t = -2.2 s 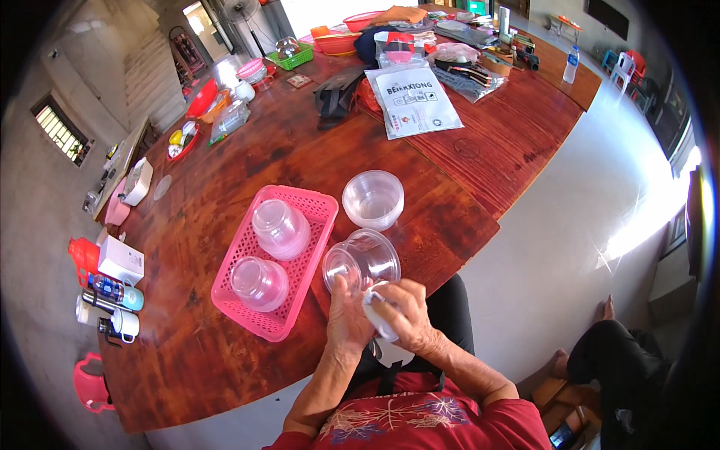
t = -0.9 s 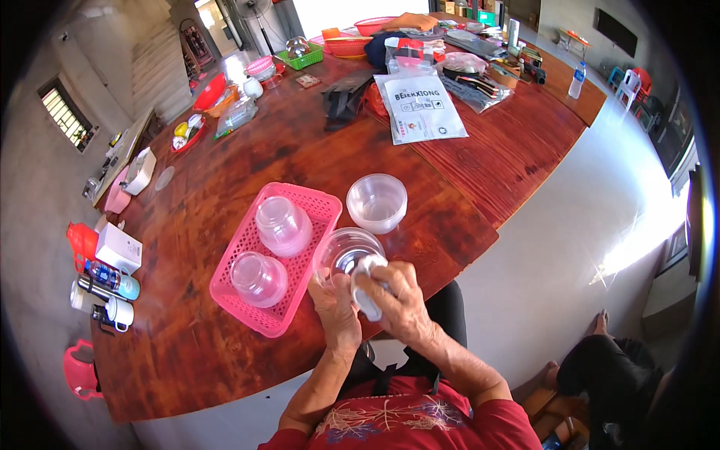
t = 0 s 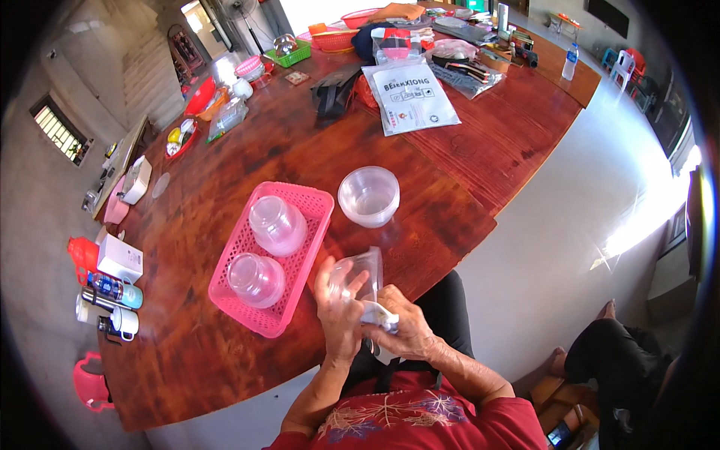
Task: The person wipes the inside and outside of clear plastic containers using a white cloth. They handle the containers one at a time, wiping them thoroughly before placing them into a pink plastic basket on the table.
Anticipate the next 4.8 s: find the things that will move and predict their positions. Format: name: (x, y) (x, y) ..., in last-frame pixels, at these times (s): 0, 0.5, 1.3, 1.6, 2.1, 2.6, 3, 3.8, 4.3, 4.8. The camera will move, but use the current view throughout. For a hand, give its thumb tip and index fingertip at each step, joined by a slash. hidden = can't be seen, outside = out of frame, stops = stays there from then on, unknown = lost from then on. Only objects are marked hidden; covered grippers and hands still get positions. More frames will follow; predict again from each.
clear plastic container: (356, 283) (373, 295) (374, 296) (379, 297) (375, 298) (375, 289) (366, 297) (374, 298) (370, 290) (367, 294)
white cloth: (379, 315) (377, 289) (365, 298) (370, 318) (369, 316) (371, 309) (362, 319) (376, 299) (358, 286) (374, 293)
left hand: (356, 304)/(330, 261) (333, 280)/(360, 265) (340, 287)/(356, 268) (348, 289)/(360, 264) (360, 294)/(360, 266) (327, 280)/(355, 260) (350, 306)/(351, 266) (340, 284)/(366, 271) (349, 302)/(353, 269) (324, 301)/(352, 266)
right hand: (364, 332)/(362, 305) (384, 299)/(374, 277) (368, 302)/(362, 278) (372, 322)/(358, 309) (370, 322)/(357, 300) (379, 329)/(366, 307) (377, 338)/(359, 317) (387, 304)/(379, 291) (365, 294)/(367, 278) (375, 288)/(366, 278)

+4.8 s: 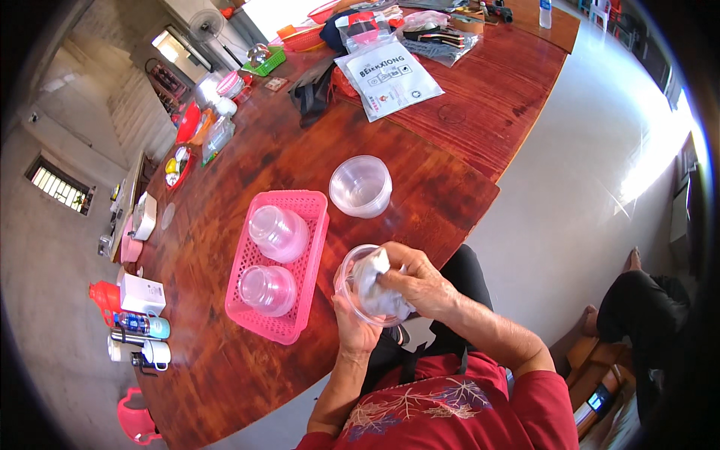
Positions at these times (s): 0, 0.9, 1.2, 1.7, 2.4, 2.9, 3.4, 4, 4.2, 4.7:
clear plastic container: (372, 286) (375, 289) (372, 297) (373, 296) (380, 295) (388, 290) (386, 281) (373, 267) (385, 269) (402, 296)
white cloth: (377, 283) (371, 299) (370, 313) (377, 323) (389, 319) (386, 316) (394, 278) (408, 305) (382, 320) (407, 324)
left hand: (328, 300)/(355, 259) (327, 299)/(358, 264) (335, 299)/(361, 264) (339, 297)/(360, 264) (348, 291)/(366, 262) (367, 296)/(372, 252) (340, 274)/(368, 246) (330, 264)/(356, 243) (335, 267)/(370, 248) (401, 335)/(394, 302)
right hand: (377, 278)/(366, 270) (373, 307)/(356, 286) (376, 324)/(365, 314) (382, 331)/(363, 321) (384, 327)/(371, 314) (388, 322)/(377, 309) (407, 289)/(393, 269) (407, 313)/(395, 292) (390, 309)/(384, 291) (415, 317)/(401, 301)

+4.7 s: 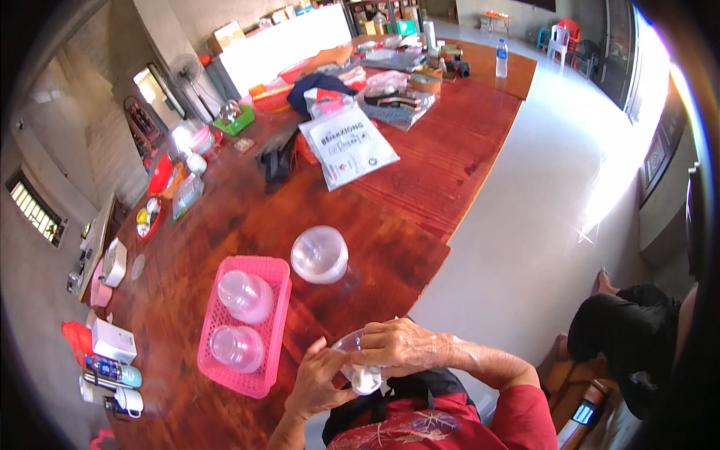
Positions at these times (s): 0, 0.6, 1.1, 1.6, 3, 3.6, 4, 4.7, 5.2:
clear plastic container: (360, 353) (349, 336) (340, 331) (347, 341) (332, 357) (311, 338) (325, 345) (324, 338) (340, 343)
white cloth: (366, 378) (339, 338) (334, 365) (339, 317) (345, 316) (326, 364) (312, 329) (341, 367) (317, 325)
left hand: (363, 388)/(354, 359) (361, 356)/(356, 343) (343, 352)/(343, 337) (371, 370)/(361, 360) (347, 395)/(327, 380) (297, 355)/(300, 320) (332, 353)/(321, 321) (309, 342)/(318, 331) (320, 351)/(339, 329)
right hand: (373, 371)/(358, 359) (343, 347)/(327, 326) (343, 372)/(325, 363) (341, 332)/(334, 315) (345, 317)/(322, 313) (331, 358)/(314, 338) (332, 330)/(308, 309) (355, 366)/(344, 359) (335, 340)/(324, 320)

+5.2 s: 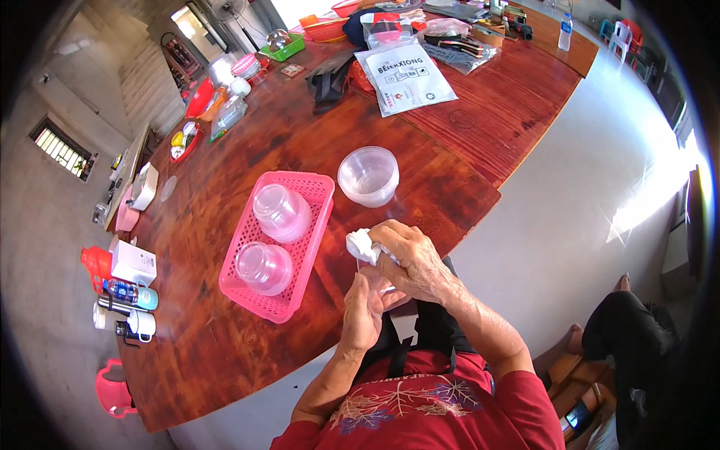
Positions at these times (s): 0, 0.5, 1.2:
clear plastic container: (380, 270) (359, 260) (360, 269)
white cloth: (362, 245) (377, 302) (388, 281)
left hand: (358, 275)/(381, 256) (331, 267)/(346, 252) (349, 280)/(347, 260)
right hand: (377, 265)/(371, 241) (381, 306)/(381, 298) (399, 294)/(387, 272)

